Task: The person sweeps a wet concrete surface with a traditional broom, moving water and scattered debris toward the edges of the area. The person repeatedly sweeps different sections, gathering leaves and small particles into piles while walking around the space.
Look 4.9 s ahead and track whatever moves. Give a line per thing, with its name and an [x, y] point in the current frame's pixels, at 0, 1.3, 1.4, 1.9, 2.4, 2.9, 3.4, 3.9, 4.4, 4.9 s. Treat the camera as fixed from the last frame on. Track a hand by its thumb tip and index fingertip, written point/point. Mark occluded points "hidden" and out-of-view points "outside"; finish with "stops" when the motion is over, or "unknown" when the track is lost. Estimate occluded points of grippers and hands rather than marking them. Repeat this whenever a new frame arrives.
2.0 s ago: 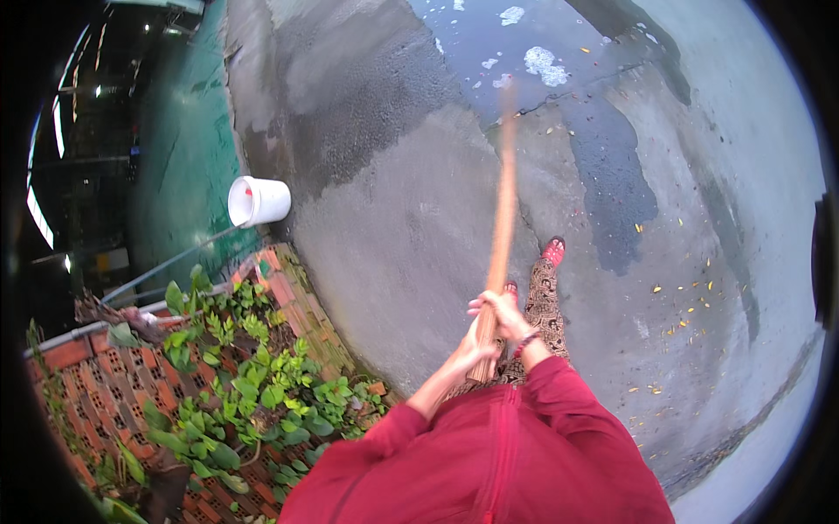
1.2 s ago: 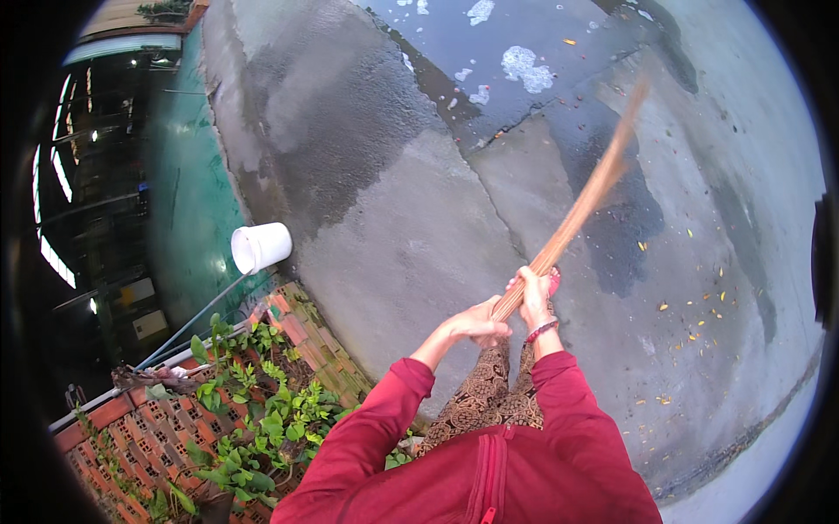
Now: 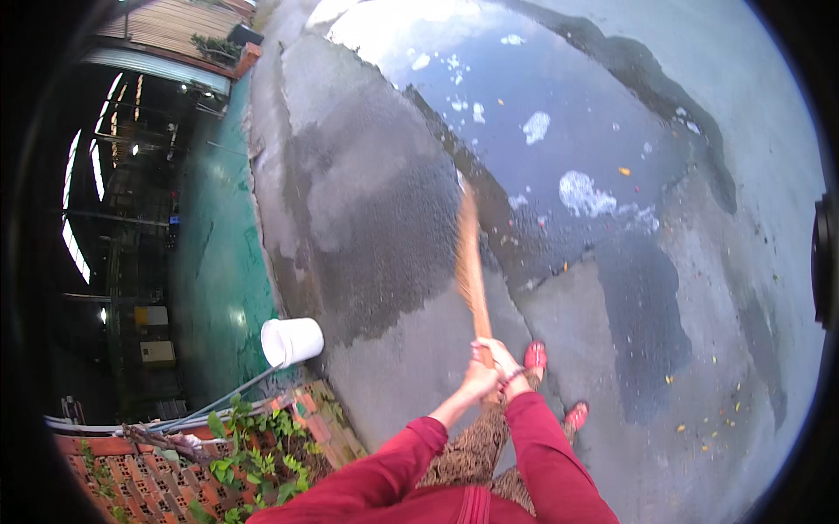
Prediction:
brown stick broom: [473, 275] [707, 308] [689, 281] [543, 196] [690, 229] [471, 130] [614, 113] [468, 89] [610, 51] [379, 62]
left hand: [502, 380]/[495, 375] [631, 370]/[631, 355] [624, 375]/[623, 352] [562, 289]/[559, 289] [618, 260]/[623, 262] [517, 190]/[515, 189] [571, 169]/[580, 173] [517, 123]/[517, 124] [581, 85]/[586, 90] [439, 77]/[439, 79]
right hand: [483, 350]/[486, 354] [650, 329]/[649, 335] [635, 328]/[634, 332] [535, 260]/[535, 271] [639, 236]/[639, 240] [482, 177]/[486, 183] [577, 155]/[581, 157] [486, 116]/[492, 123] [587, 82]/[589, 84] [519, 49]/[521, 55]

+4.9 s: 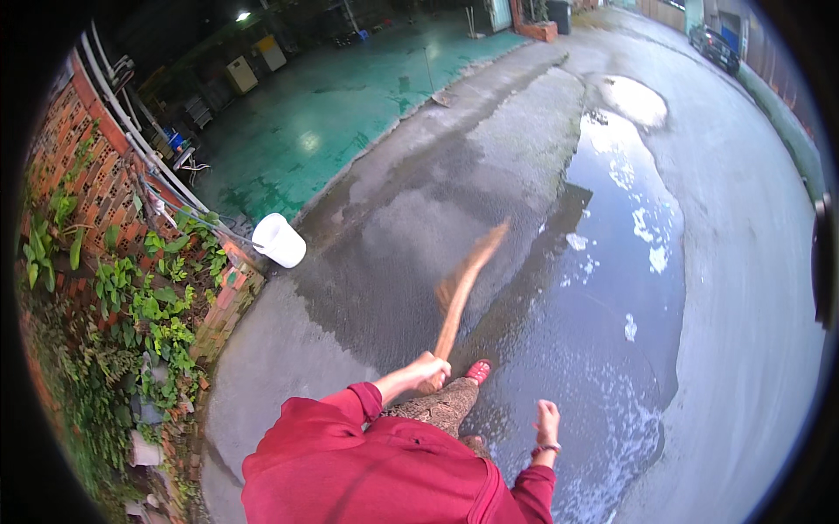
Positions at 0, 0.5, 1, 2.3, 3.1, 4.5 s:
brown stick broom: [459, 296] [477, 218] [575, 297] [647, 253] [656, 239] [646, 160]
left hand: [447, 371]/[444, 372] [483, 254]/[480, 256] [544, 327]/[545, 323] [608, 241]/[613, 244] [631, 232]/[633, 240] [629, 164]/[623, 165]
right hand: [540, 403]/[539, 403] [540, 443]/[541, 446] [566, 355]/[552, 368] [608, 253]/[605, 263] [634, 240]/[630, 243] [624, 162]/[626, 172]

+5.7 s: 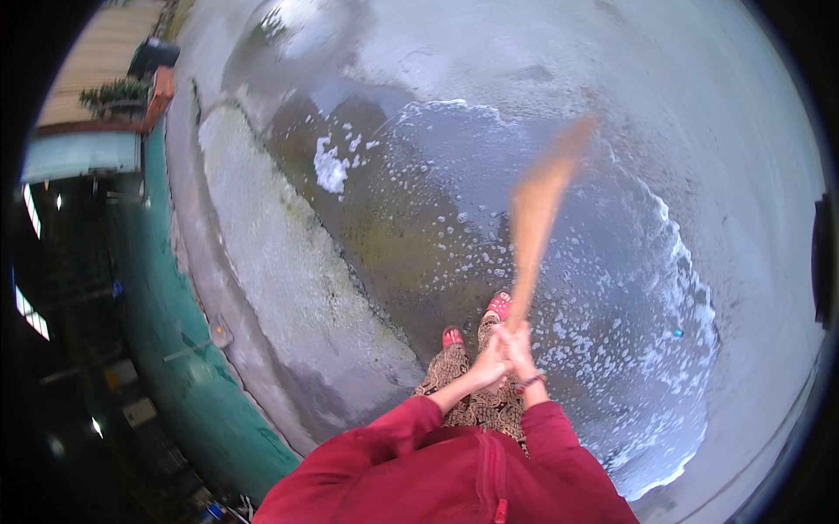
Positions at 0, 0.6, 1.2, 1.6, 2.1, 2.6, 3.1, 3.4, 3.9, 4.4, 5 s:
brown stick broom: [531, 242] [632, 317] [343, 173] [535, 156] [451, 106] [630, 165] [623, 122] [647, 163] [723, 205] [651, 75] [763, 176]
left hand: [512, 362]/[499, 322] [583, 351]/[596, 334] [383, 236]/[374, 229] [512, 225]/[510, 198] [458, 224]/[445, 198] [608, 240]/[603, 208] [611, 209]/[606, 189] [634, 258]/[624, 245] [706, 235]/[700, 218] [673, 130]/[665, 125] [749, 170]/[739, 166]
right hand: [498, 323]/[509, 317] [594, 315]/[587, 321] [356, 231]/[368, 234] [513, 194]/[512, 202] [431, 190]/[443, 191] [608, 208]/[604, 213] [594, 174]/[592, 182] [634, 220]/[624, 224] [693, 213]/[689, 219] [655, 105]/[650, 116] [742, 163]/[737, 169]

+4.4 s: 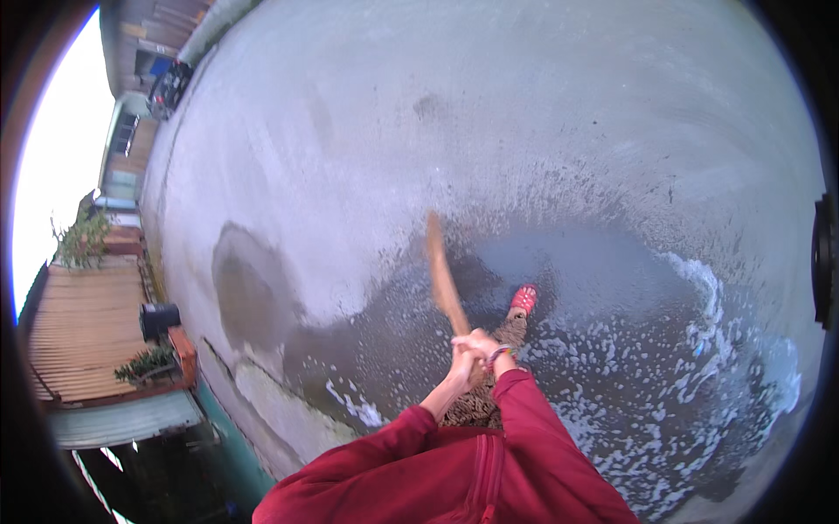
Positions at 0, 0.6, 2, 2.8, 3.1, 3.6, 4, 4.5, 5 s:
brown stick broom: [446, 291] [676, 224] [623, 100] [798, 205] [766, 148] [812, 285] hidden [810, 334] [778, 291]
left hand: [487, 356]/[484, 345] [610, 328]/[613, 292] [632, 129]/[628, 125] [782, 189]/[778, 198] [762, 168]/[761, 164] [800, 306]/[801, 302] [807, 313]/[808, 310] [817, 276]/[816, 275] [793, 251]/[792, 248]
right hand: [459, 340]/[465, 347] [620, 275]/[620, 277] [716, 315]/[710, 314] [714, 352]/[711, 349] [718, 390]/[713, 389] [704, 350]/[701, 347] [719, 325]/[717, 324] [807, 285]/[799, 283] [783, 262]/[783, 257]

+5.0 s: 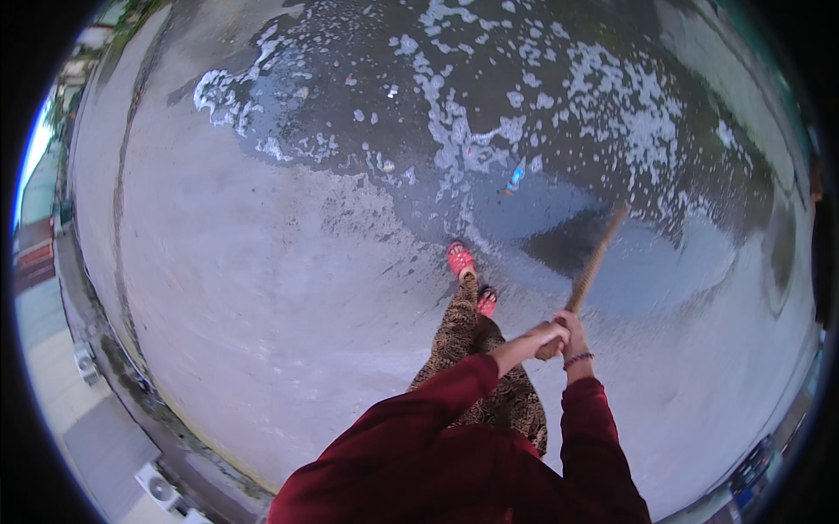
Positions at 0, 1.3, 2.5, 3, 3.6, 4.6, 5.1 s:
brown stick broom: [585, 279] [327, 244] [268, 146] [525, 161] [327, 115] [283, 101] [244, 35]
left hand: [565, 340]/[561, 341] [288, 321]/[288, 317] [290, 199]/[289, 201] [335, 227]/[350, 219] [236, 322]/[240, 317] [229, 341]/[233, 336] [202, 245]/[208, 243]
right hand: [558, 313]/[556, 319] [288, 308]/[290, 317] [272, 194]/[281, 199] [472, 204]/[473, 207] [280, 173]/[283, 174] [251, 156]/[253, 156] [238, 71]/[241, 72]

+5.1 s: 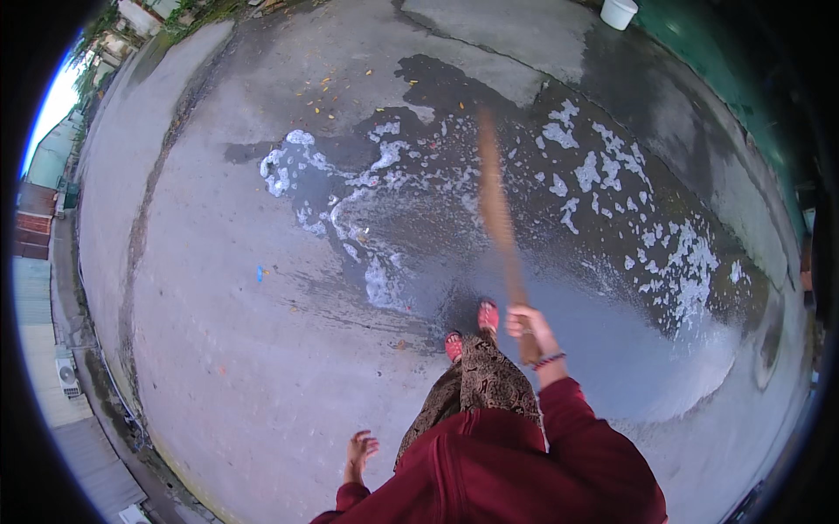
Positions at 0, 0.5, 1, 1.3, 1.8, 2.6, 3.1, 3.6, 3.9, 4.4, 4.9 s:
brown stick broom: [503, 238] [612, 255] [404, 169] [437, 128] [504, 157] [451, 87] [471, 115] [405, 67] [505, 70] [382, 64] [485, 45]
left hand: [366, 439]/[369, 433] [376, 425]/[376, 418] [364, 346]/[366, 338] [358, 320]/[362, 319] [341, 321]/[339, 321] [344, 263]/[347, 260] [341, 222]/[341, 226] [440, 100]/[436, 108] [516, 101]/[512, 105] [408, 84]/[407, 87] [497, 65]/[495, 69]
right hand: [510, 307]/[516, 310] [587, 275]/[589, 271] [406, 226]/[412, 229] [459, 193]/[463, 195] [466, 199]/[469, 201] [458, 144]/[464, 147] [429, 159]/[432, 160] [432, 89]/[434, 91] [489, 97]/[490, 98] [406, 79]/[405, 83] [472, 59]/[473, 60]

